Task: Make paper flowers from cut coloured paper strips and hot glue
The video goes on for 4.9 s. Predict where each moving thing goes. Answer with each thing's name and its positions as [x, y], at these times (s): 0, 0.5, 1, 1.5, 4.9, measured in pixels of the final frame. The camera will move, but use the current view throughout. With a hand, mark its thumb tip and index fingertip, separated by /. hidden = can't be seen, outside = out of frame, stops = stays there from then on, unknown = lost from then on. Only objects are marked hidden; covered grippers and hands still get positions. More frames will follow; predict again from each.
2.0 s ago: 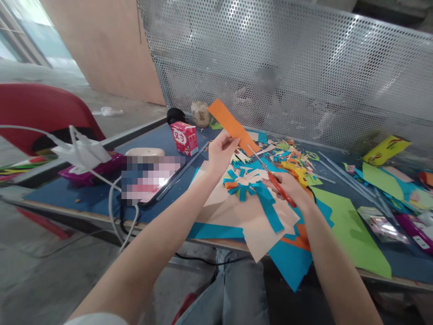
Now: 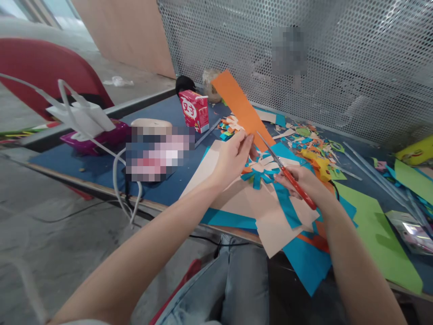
orange paper strip: [243, 111] [245, 114] [247, 116] [248, 119] [261, 133]

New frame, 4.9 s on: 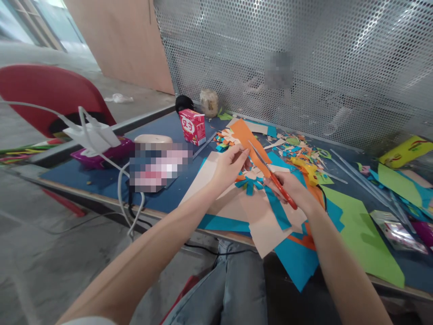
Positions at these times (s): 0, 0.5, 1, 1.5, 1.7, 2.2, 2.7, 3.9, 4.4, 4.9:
orange paper strip: [250, 144] [249, 145] [250, 146] [252, 147] [252, 146] [254, 147] [254, 151] [257, 155] [258, 158] [256, 164]
left hand: [250, 151]/[248, 162] [243, 142]/[240, 149] [248, 145]/[242, 152] [249, 146]/[243, 154] [248, 147]/[243, 155] [249, 150]/[246, 157] [249, 146]/[246, 152] [250, 150]/[246, 158] [253, 155]/[249, 163] [248, 149]/[243, 157]

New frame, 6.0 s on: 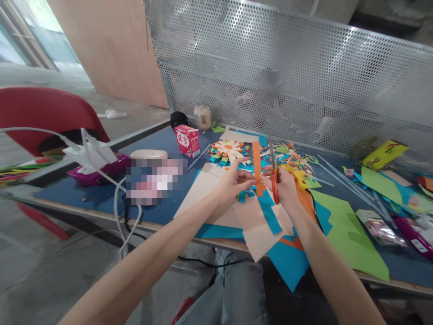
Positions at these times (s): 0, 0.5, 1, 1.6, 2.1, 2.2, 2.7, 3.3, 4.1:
scissors with red and yellow handles: [274, 175] [277, 175] [275, 181] [277, 175] [271, 177] [271, 177] [264, 175] [266, 174] [290, 169]
orange paper strip: [257, 169] [261, 175] [256, 175] [259, 172] [255, 176] [255, 176] [252, 170] [253, 171] [240, 152]
left hand: [257, 182]/[251, 160] [233, 176]/[234, 166] [239, 162]/[239, 161] [245, 150]/[246, 147] [254, 165]/[251, 160] [253, 165]/[250, 160] [252, 164]/[249, 163] [253, 166]/[250, 164] [234, 149]/[229, 151]
right hand: [258, 176]/[264, 173] [265, 178]/[268, 173] [262, 185]/[263, 177] [264, 183]/[266, 174] [260, 186]/[261, 178] [260, 184]/[261, 177] [261, 184]/[265, 175] [261, 182]/[265, 174] [281, 162]/[277, 173]

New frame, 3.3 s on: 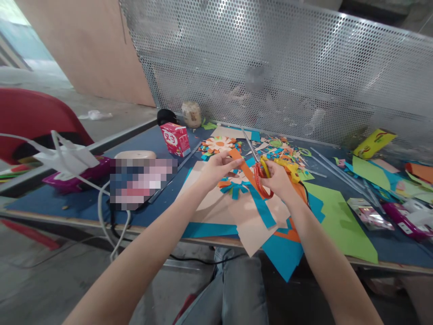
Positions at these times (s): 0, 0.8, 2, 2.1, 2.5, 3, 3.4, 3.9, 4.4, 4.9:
scissors with red and yellow handles: [258, 169] [281, 162] [249, 184] [249, 184] [249, 184] [249, 185] [249, 184] [250, 184] [251, 182] [260, 177]
orange paper strip: [244, 167] [230, 148] [229, 145] [229, 145] [233, 147] [233, 148] [234, 147] [235, 146] [233, 147] [221, 148]
left hand: [244, 161]/[241, 160] [224, 145]/[219, 147] [221, 145]/[217, 153] [222, 145]/[218, 153] [227, 147]/[223, 150] [225, 147]/[222, 151] [228, 147]/[224, 152] stops
right hand: [254, 177]/[257, 170] [272, 156]/[269, 168] [241, 171]/[239, 196] [240, 173]/[240, 196] [236, 174]/[239, 193] [236, 174]/[238, 190] [238, 174]/[241, 190] [238, 174]/[239, 189] [243, 178]/[240, 191] [251, 170]/[253, 183]

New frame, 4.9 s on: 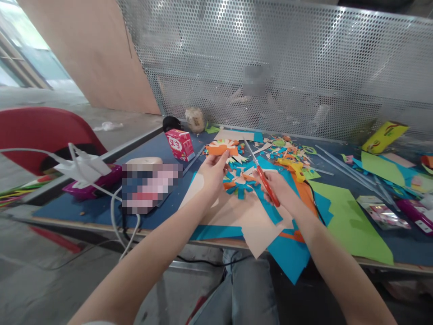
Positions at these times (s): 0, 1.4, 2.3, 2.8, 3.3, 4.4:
scissors with red and yellow handles: [263, 178] [274, 191] stops
orange paper strip: [223, 151] [249, 163] [254, 165] [245, 163] [247, 166] [268, 143]
blue, peach and orange paper flower: hidden [240, 184] [238, 185] [239, 184] [238, 185] [250, 158]
left hand: [230, 151]/[226, 156] [250, 164]/[242, 171] [222, 193]/[228, 185] [225, 187]/[233, 179] [225, 188]/[230, 181] [250, 157]/[246, 153]
right hand: [253, 171]/[256, 184] [261, 177]/[258, 179] [258, 169]/[256, 166] [254, 172]/[244, 168] [243, 205]/[234, 183] [274, 150]/[271, 152]

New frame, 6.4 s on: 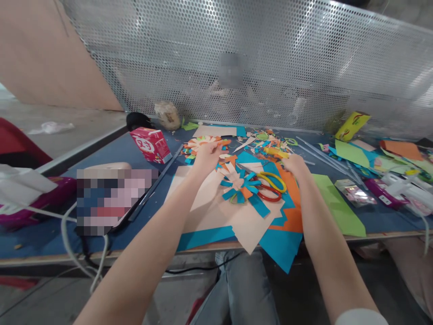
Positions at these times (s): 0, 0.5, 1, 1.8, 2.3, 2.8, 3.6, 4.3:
orange paper strip: [222, 143] [227, 148] [227, 159] [227, 150] hidden hidden [228, 165] [228, 165]
yellow hot glue gun: [279, 156] [280, 135] [270, 126] [253, 147] [325, 110] [323, 115] [251, 142] [243, 145]
thin orange paper scrap: hidden [270, 125] [263, 112] [237, 142] [258, 129] hidden hidden hidden
left hand: [226, 145]/[228, 148] [223, 145]/[227, 140] [216, 136]/[222, 145] [231, 146]/[229, 152] [256, 134]/[252, 137] [268, 133]/[264, 135] [232, 159]/[228, 164] [229, 157]/[227, 161]
right hand: [281, 159]/[279, 160] [286, 142]/[282, 146] [294, 126]/[274, 147] [265, 147]/[262, 158] [302, 125]/[298, 135] [293, 129]/[289, 135] [253, 159]/[260, 147] [254, 159]/[258, 148]

